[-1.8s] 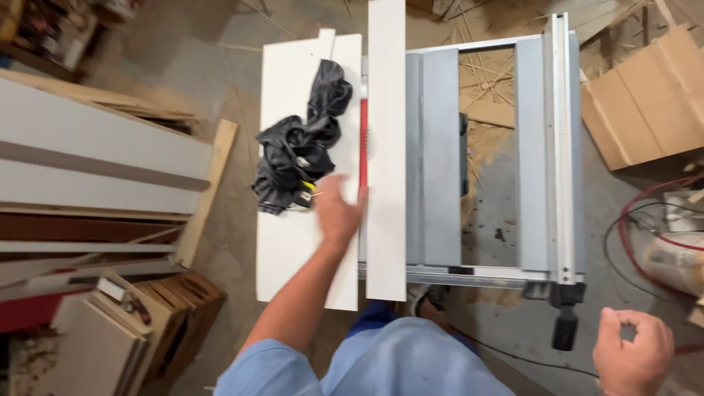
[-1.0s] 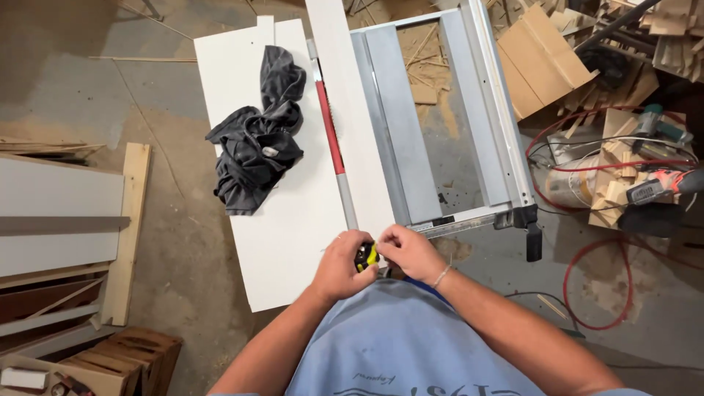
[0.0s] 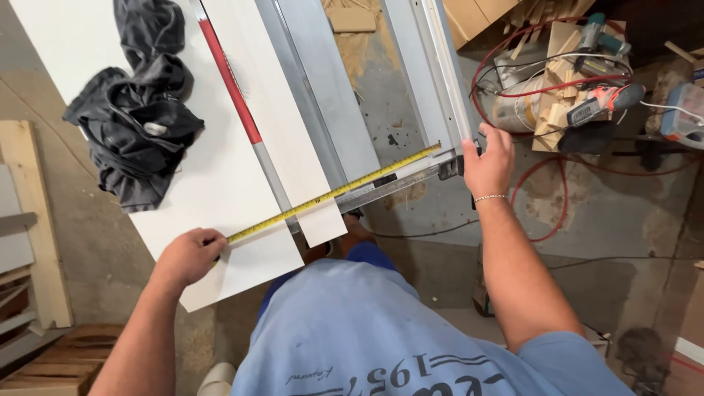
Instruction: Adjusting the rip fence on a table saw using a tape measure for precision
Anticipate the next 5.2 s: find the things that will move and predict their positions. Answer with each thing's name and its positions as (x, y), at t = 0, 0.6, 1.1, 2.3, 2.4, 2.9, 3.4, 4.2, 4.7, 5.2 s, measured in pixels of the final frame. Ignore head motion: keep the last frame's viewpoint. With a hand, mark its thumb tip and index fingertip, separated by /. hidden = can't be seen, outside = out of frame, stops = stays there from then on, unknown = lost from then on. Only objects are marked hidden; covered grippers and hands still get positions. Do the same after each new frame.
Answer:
yellow and black tape measure: (211, 246) (224, 228) (233, 224) (234, 226) (235, 226) (236, 225) (235, 226) (211, 222) (104, 78) (118, 34)
aluminum rip fence: (452, 72) (452, 83) (454, 88) (465, 101) (465, 100) (465, 101) (465, 99) (452, 66) (437, 34) (436, 29)
left hand: (226, 242)/(225, 241) (236, 227)/(235, 228) (240, 225)/(240, 228) (236, 225)/(245, 234) (238, 225)/(246, 234) (237, 226)/(245, 233) (235, 227)/(245, 233) (221, 222)/(225, 231) (118, 81)/(130, 84) (130, 38)/(135, 48)
right hand: (466, 142)/(481, 127) (464, 147)/(476, 134) (458, 149)/(469, 140) (464, 149)/(476, 152) (464, 149)/(475, 151) (463, 150)/(479, 151) (463, 150)/(481, 150) (459, 151)/(478, 145) (456, 151)/(475, 142) (455, 152)/(476, 139)

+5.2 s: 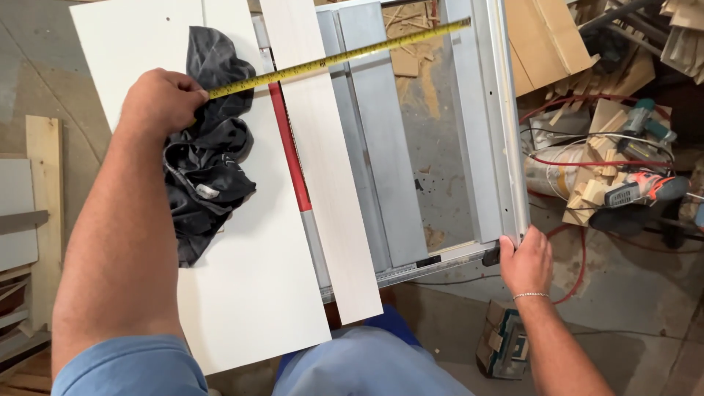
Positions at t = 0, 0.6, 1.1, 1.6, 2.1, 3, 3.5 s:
yellow and black tape measure: (192, 99) (197, 101) (215, 139) (220, 302) (179, 195) (158, 101) (166, 93)
dark gray cloth: (209, 154) (209, 154) (218, 168) (217, 259) (228, 262) stops
left hand: (201, 97)/(203, 107) (209, 91)/(208, 103) (226, 134)/(227, 145) (231, 281)/(235, 285) (196, 191)/(195, 202) (183, 84)/(185, 88) (192, 76)/(191, 80)

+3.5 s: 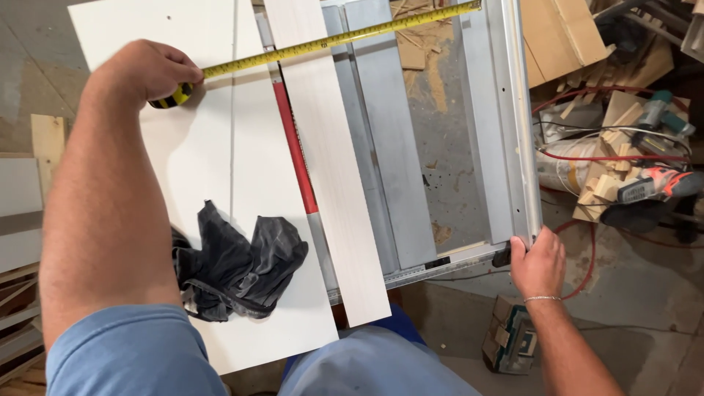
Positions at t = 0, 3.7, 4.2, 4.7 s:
yellow and black tape measure: (172, 95) (201, 68) (190, 76) (176, 86)
aluminum rip fence: (518, 119) (532, 104) stops
left hand: (197, 77)/(196, 80) (188, 62)/(188, 72) unknown

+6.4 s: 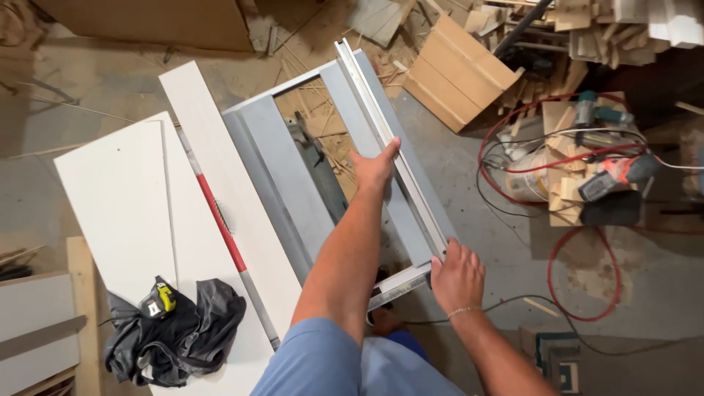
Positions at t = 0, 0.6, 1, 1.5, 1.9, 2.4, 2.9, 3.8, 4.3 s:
yellow and black tape measure: (160, 300) (160, 300) (160, 300) (160, 300) (160, 300) (160, 300) (160, 300) (306, 362) (294, 376)
aluminum rip fence: (394, 154) (405, 158) (406, 158) (402, 154) (404, 156) (404, 155) (379, 239) stops
left hand: (399, 142)/(350, 153) (402, 139)/(356, 156) (402, 141)/(355, 158) (401, 141)/(354, 158) (402, 140)/(356, 157) (406, 144)/(368, 156) (280, 267)/(259, 243) outside/(276, 361) outside/(290, 383)
right hand: (435, 264)/(452, 242) (487, 280)/(456, 304) (500, 276)/(474, 294) (497, 270)/(467, 282) (490, 260)/(460, 269) (480, 252)/(450, 246) (522, 246)/(501, 261) (287, 367)/(293, 354) (353, 346)/(356, 337)

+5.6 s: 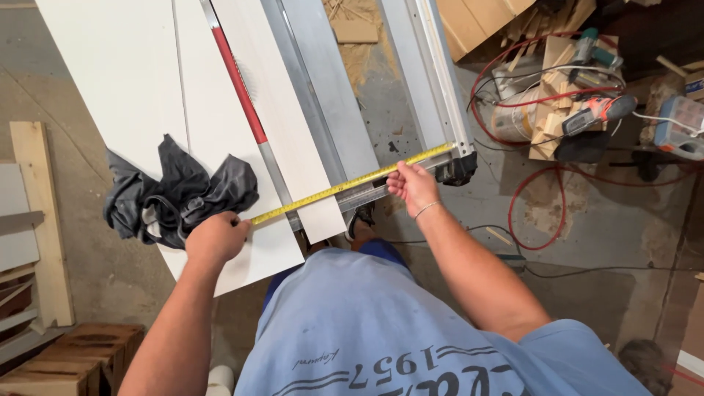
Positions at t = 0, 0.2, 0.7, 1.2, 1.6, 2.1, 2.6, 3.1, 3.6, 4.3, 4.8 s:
yellow and black tape measure: (235, 225) (237, 228) (246, 222) (249, 219) (250, 218) (219, 216) (141, 127) (160, 87) (174, 82) (183, 75) (182, 75)
left hand: (249, 223)/(241, 223) (250, 225)/(239, 228) (252, 220)/(242, 221) (250, 218)/(241, 217) (250, 220)/(243, 219) (216, 211)/(220, 206) (132, 96)/(135, 97) (156, 45)/(158, 51) (166, 34)/(168, 37) (164, 29)/(171, 32) (163, 26)/(169, 29)
right hand: (400, 162)/(400, 170) (398, 160)/(399, 167) (405, 159)/(407, 167) (406, 158)/(407, 166) (406, 157)/(407, 164) (396, 132)/(385, 139) (295, 95)/(292, 78) (283, 90)/(289, 70) stops

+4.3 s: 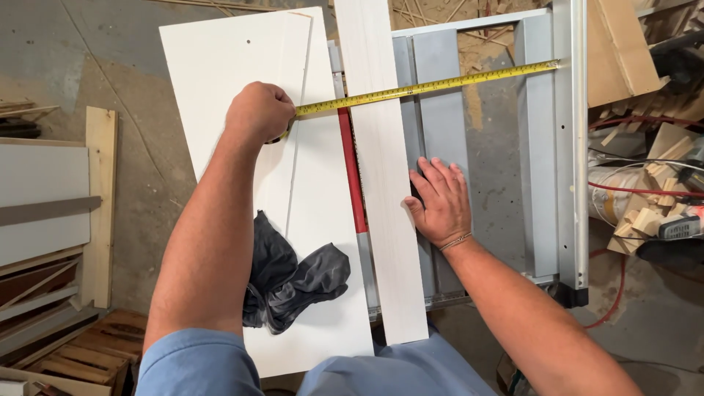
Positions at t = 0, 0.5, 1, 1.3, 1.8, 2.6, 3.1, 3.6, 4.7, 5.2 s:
yellow and black tape measure: (278, 129) (278, 128) (276, 126) (260, 149) (297, 395) hidden hidden hidden hidden hidden
dark gray cloth: (288, 279) (288, 279) (288, 279) (288, 279) (288, 279) (263, 315) (255, 319) (237, 357) outside outside
long narrow whitish board: (383, 167) (383, 167) (383, 167) (383, 167) (383, 167) (383, 167) (383, 167) (389, 159) (254, 193) outside
left hand: (288, 113)/(293, 112) (288, 110)/(292, 110) (288, 107)/(291, 109) (279, 128)/(279, 128) (304, 354)/(304, 366) (266, 346)/(238, 320) (273, 314)/(250, 298) (302, 326)/(289, 315) outside outside
right hand: (403, 202)/(410, 171) (404, 202)/(411, 171) (404, 202)/(410, 171) (403, 204)/(411, 174) (400, 214)/(407, 181) (367, 390)/(362, 395) (362, 355)/(363, 339) (361, 319)/(408, 293) (374, 363)/(384, 334) outside

